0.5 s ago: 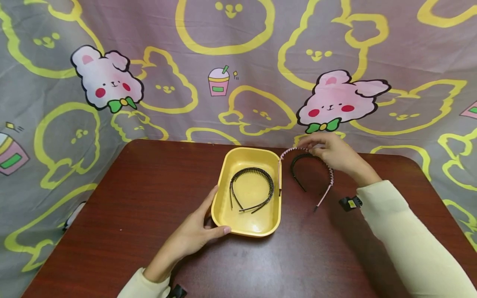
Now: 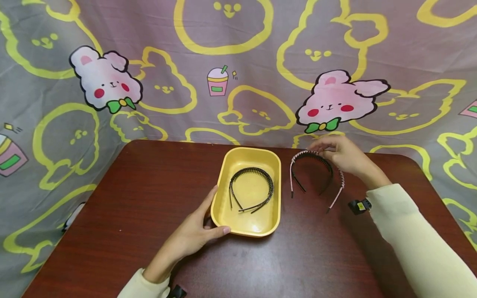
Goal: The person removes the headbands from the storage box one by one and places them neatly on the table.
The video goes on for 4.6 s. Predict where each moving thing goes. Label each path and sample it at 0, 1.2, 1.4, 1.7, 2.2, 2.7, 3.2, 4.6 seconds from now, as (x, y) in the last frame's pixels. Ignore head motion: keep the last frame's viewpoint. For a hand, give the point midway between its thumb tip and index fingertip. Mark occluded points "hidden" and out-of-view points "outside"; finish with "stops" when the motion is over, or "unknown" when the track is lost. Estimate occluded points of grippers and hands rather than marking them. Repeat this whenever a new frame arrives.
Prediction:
pink wrapped headband: (317, 177) (320, 211) (321, 213) (320, 217) (318, 222) stops
right hand: (317, 151) (316, 181) (317, 184) (316, 188) (314, 193) (312, 194) (312, 195) (313, 190)

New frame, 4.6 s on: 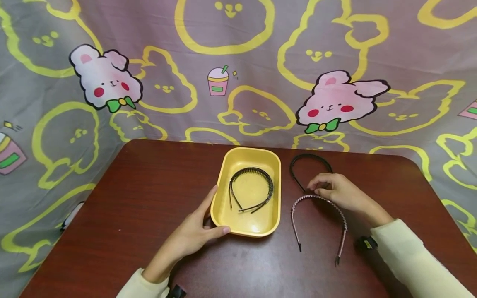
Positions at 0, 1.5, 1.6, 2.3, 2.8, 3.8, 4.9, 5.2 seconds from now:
right hand: (312, 191) (305, 175) (303, 174) (282, 170) (269, 169) (250, 168) (249, 171) (249, 172)

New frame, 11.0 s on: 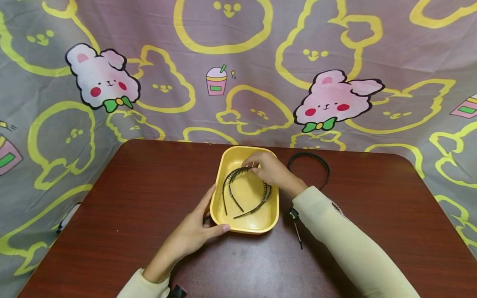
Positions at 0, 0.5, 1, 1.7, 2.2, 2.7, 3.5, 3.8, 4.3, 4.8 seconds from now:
black toothed headband: (247, 190) (247, 188) (251, 188) (267, 182) (281, 177) (299, 174) (320, 176) (325, 176) (336, 176) (345, 176)
right hand: (246, 169) (246, 167) (250, 165) (265, 158) (279, 154) (294, 151) (314, 153) (318, 152) (330, 153) (338, 155)

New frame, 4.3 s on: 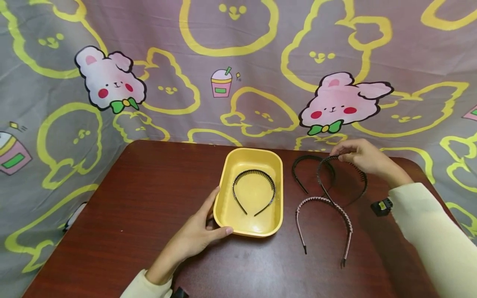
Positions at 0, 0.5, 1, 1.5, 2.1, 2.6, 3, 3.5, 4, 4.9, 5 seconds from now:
black toothed headband: (342, 180) (351, 180) (359, 181) stops
right hand: (336, 156) (344, 158) (351, 159) (355, 161) (356, 163) (354, 163) (354, 163) (354, 161) (353, 160) (352, 156) (351, 155)

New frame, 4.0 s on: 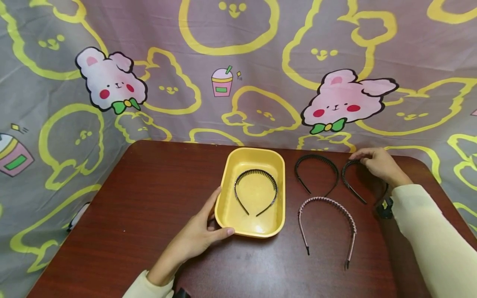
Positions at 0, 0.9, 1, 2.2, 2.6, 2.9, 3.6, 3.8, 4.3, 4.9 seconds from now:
right hand: (357, 160) (356, 155) (354, 154) (339, 150) (332, 148) (328, 149) (315, 152) (309, 152) (296, 156) (279, 162)

